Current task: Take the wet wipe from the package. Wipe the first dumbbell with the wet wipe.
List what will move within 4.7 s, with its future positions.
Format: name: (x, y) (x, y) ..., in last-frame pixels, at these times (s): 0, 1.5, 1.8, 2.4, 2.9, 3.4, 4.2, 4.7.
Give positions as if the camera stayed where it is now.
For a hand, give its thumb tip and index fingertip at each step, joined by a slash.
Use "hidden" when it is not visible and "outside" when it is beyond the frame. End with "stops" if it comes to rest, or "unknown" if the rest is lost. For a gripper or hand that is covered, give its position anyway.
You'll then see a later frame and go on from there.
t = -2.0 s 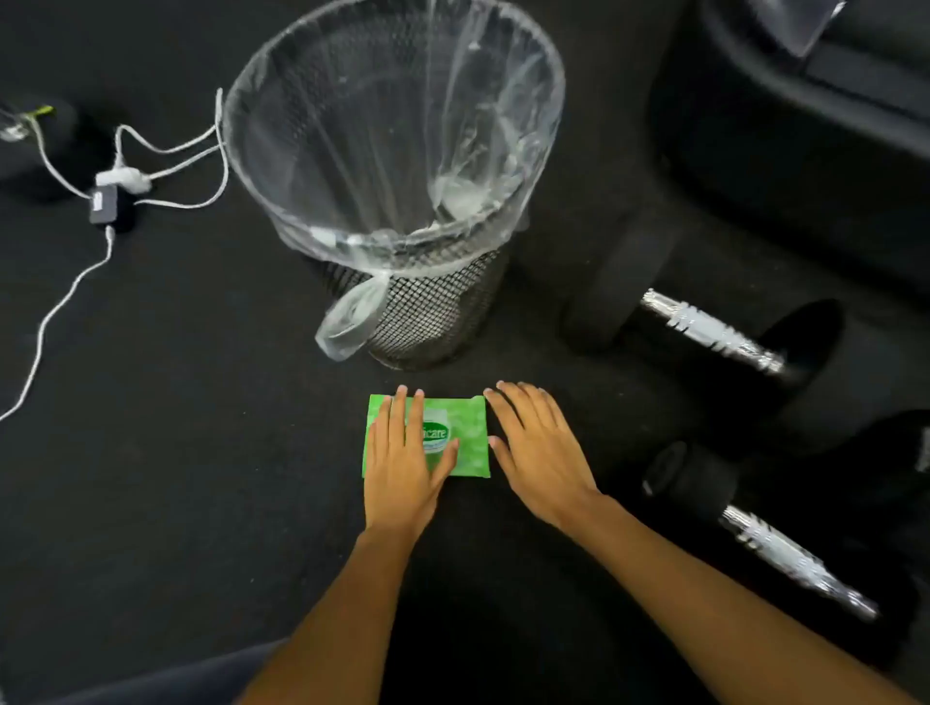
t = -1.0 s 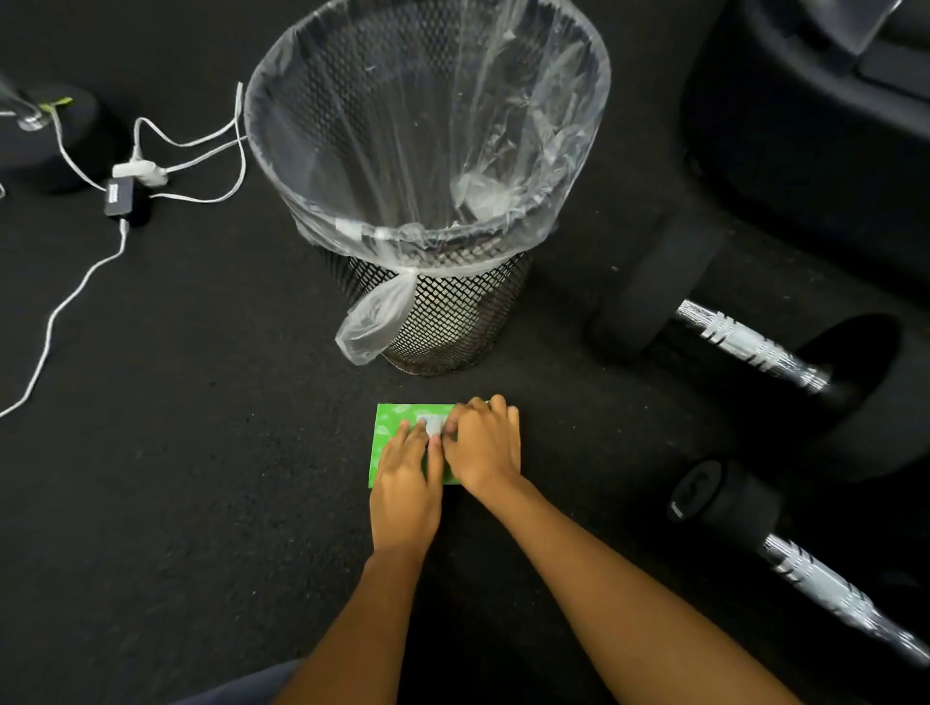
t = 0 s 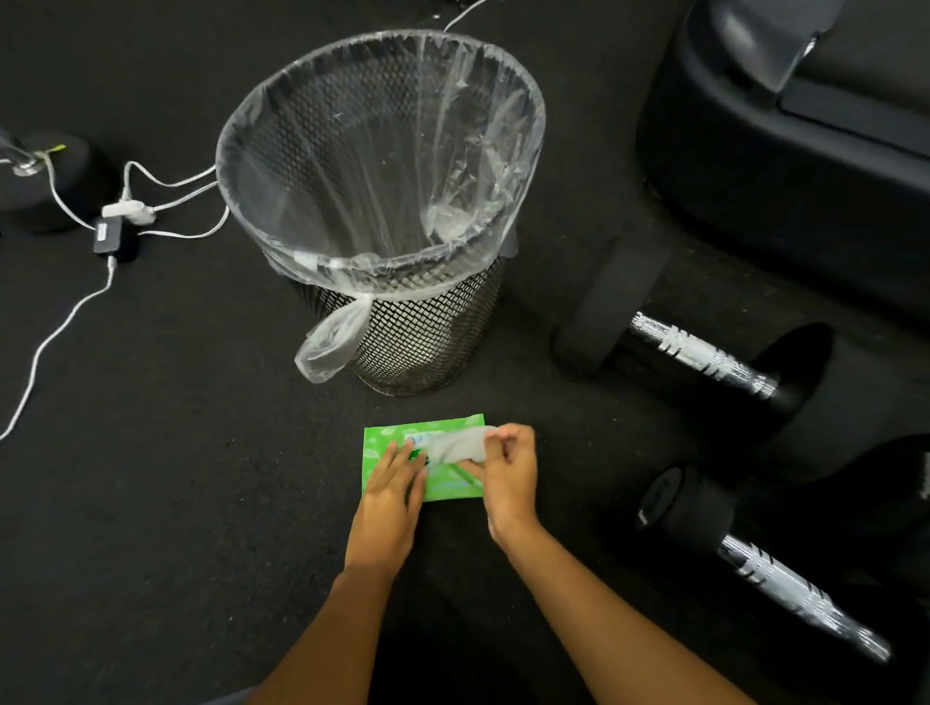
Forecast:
white wet wipe: (462, 445) (652, 331) (647, 326) (658, 332) (661, 328) (673, 336) (651, 329) (664, 335)
green wet wipe package: (424, 459) (452, 461) stops
left hand: (423, 471)/(425, 445) (661, 265)/(660, 240) (660, 262)/(660, 239) stops
right hand: (492, 433)/(493, 432) (680, 308)/(668, 303) (647, 318)/(653, 295) (665, 326)/(670, 308) (678, 324)/(669, 316) (689, 322)/(676, 327) (649, 327)/(649, 309) (664, 373)/(667, 338)

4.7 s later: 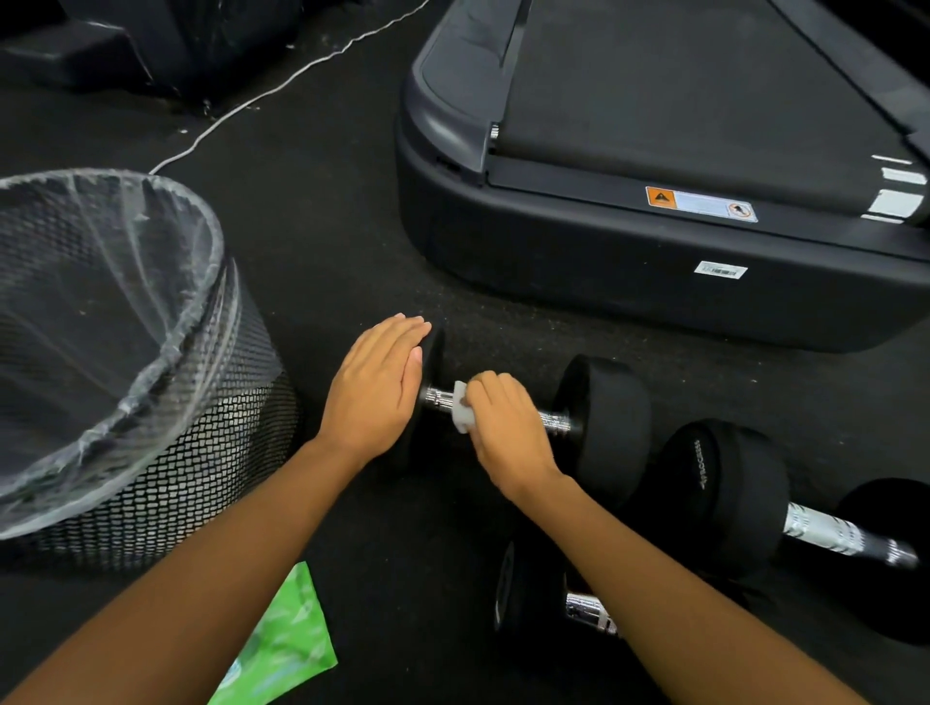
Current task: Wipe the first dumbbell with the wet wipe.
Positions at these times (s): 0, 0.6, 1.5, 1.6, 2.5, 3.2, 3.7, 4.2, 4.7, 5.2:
white wet wipe: (462, 407) (453, 404) (456, 399) (441, 398) (443, 399) (475, 406) (446, 405) (438, 400) (445, 402) (450, 405)
right hand: (477, 442)/(466, 409) (458, 395)/(448, 381) (460, 392)/(452, 391) (444, 396)/(438, 380) (454, 394)/(447, 378) (480, 400)/(466, 390) (462, 419)/(449, 383) (444, 405)/(438, 371) (444, 398)/(444, 382) (468, 429)/(455, 397)

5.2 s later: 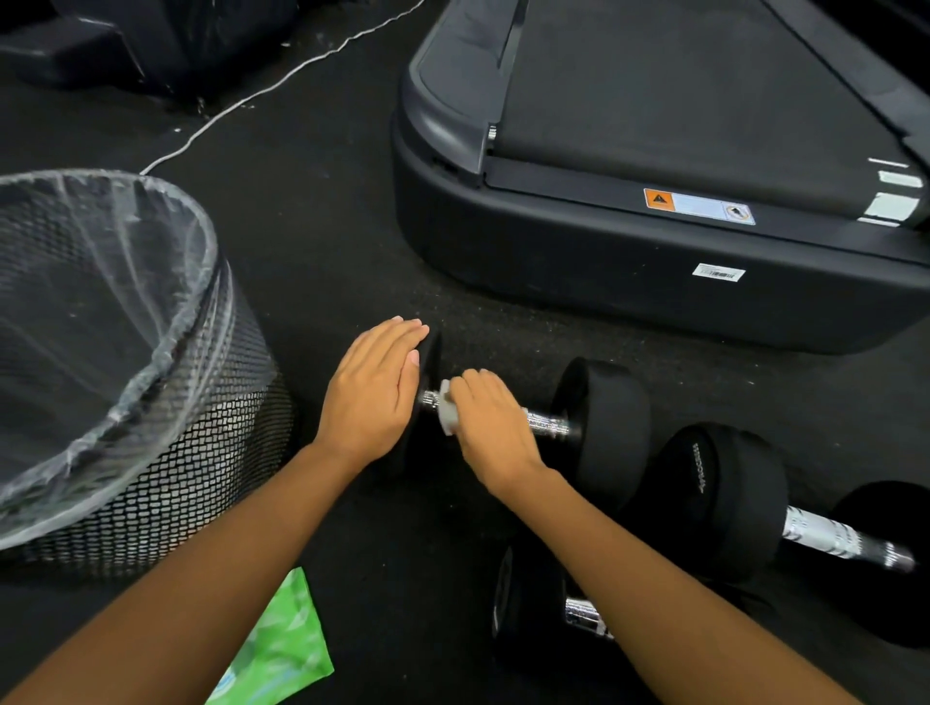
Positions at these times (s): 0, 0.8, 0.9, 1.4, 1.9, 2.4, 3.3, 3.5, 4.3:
white wet wipe: (448, 408) (478, 410) (462, 401) (450, 397) (448, 399) (459, 408) (458, 409) (461, 408) (469, 405)
right hand: (465, 433)/(452, 400) (478, 396)/(478, 395) (467, 391)/(469, 392) (453, 390)/(457, 395) (455, 394)/(455, 392) (472, 426)/(461, 391) (459, 413)/(455, 381) (467, 421)/(459, 389) (484, 394)/(473, 390)

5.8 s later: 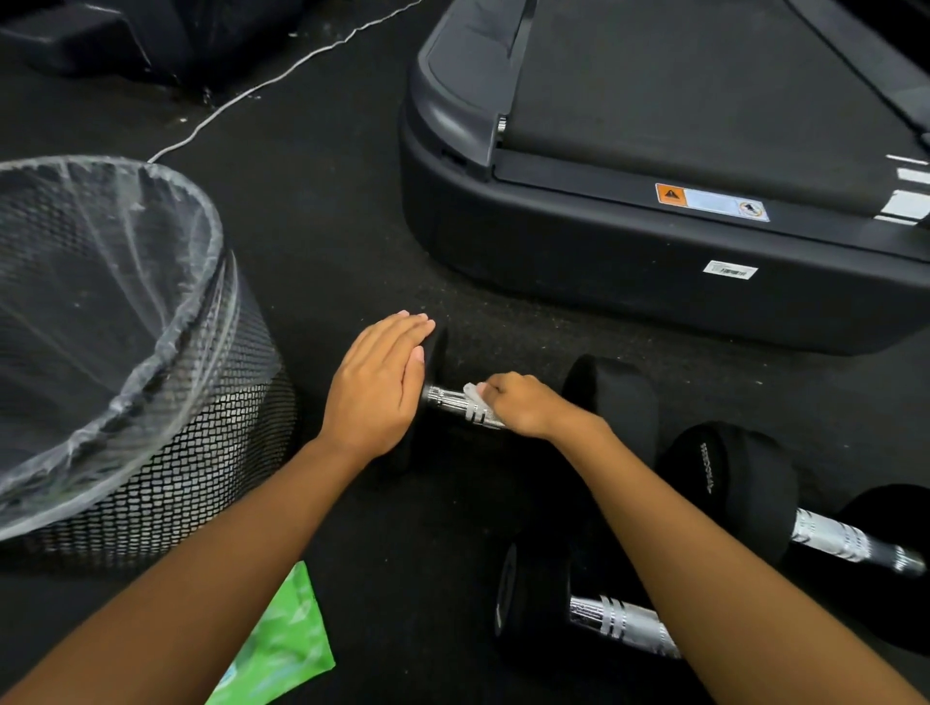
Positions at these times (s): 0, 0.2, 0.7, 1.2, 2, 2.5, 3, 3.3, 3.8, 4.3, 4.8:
white wet wipe: (477, 398) (449, 392) (441, 401) (474, 406) (446, 403) (459, 406) (508, 426) (516, 423) (555, 430) (544, 419) (541, 429)
left hand: (417, 347)/(425, 321) (416, 345)/(424, 319) (415, 345)/(423, 319) (417, 344)/(425, 320) (417, 345)/(425, 319) (418, 344)/(426, 321) (493, 398)/(514, 361) (506, 416)/(515, 384) (561, 409)/(559, 397) (547, 399)/(535, 406) (550, 426)/(555, 395)
right hand: (479, 385)/(482, 402) (451, 380)/(454, 393) (438, 405)/(440, 374) (477, 390)/(476, 372) (456, 425)/(448, 396) (461, 402)/(455, 372) (519, 412)/(503, 386) (598, 361)/(598, 338) (607, 373)/(600, 353) stops

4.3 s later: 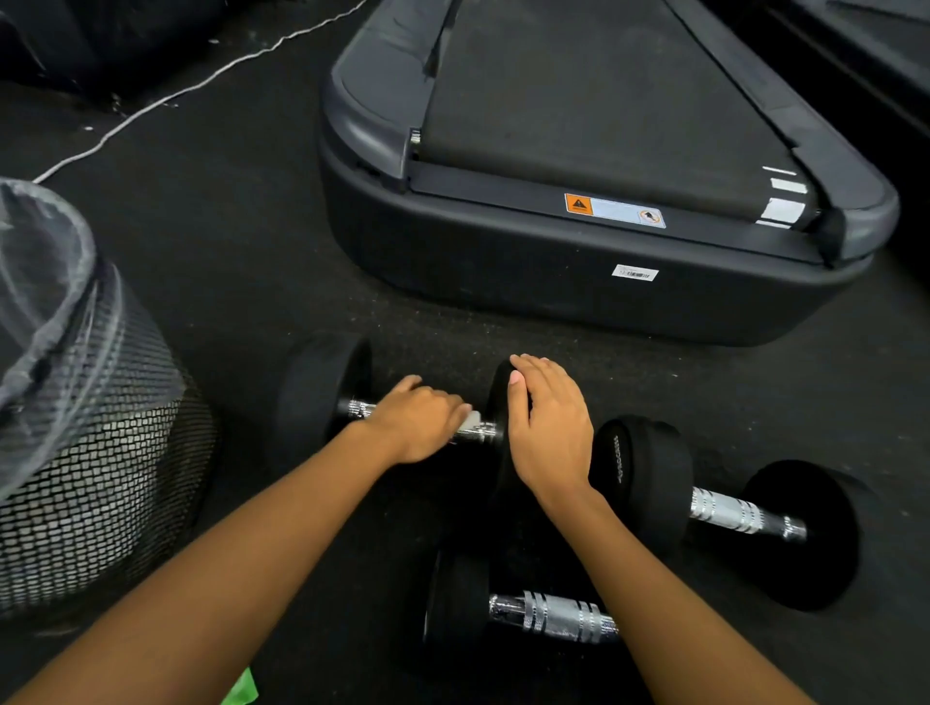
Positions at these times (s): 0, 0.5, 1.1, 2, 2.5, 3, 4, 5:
left hand: (469, 403)/(462, 410) (472, 430)/(477, 399) (446, 446)/(456, 427) (476, 410)/(477, 407) (462, 407)/(463, 411) (463, 402)/(455, 413) (479, 421)/(485, 407) (484, 419)/(478, 413)

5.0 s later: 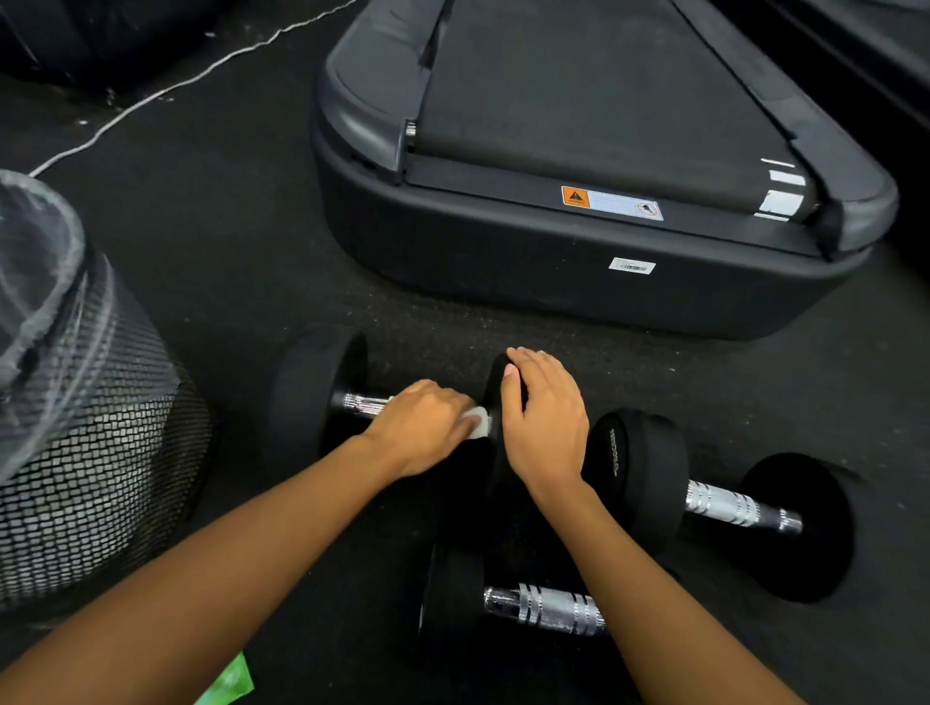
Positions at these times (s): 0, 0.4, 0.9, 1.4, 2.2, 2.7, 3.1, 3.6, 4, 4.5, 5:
white wet wipe: (475, 422) (465, 413) (477, 415) (481, 419) (457, 425) (468, 411) (469, 410) (479, 413) (475, 428) (475, 431) (464, 415)
left hand: (480, 413)/(474, 407) (460, 395)/(464, 400) (480, 397)/(465, 418) (477, 407)/(477, 411) (460, 432)/(466, 401) (471, 398)/(450, 415) (469, 396)/(451, 417) (480, 400)/(466, 420) (479, 432)/(484, 400) (456, 445)/(471, 426) (466, 405)/(458, 408)

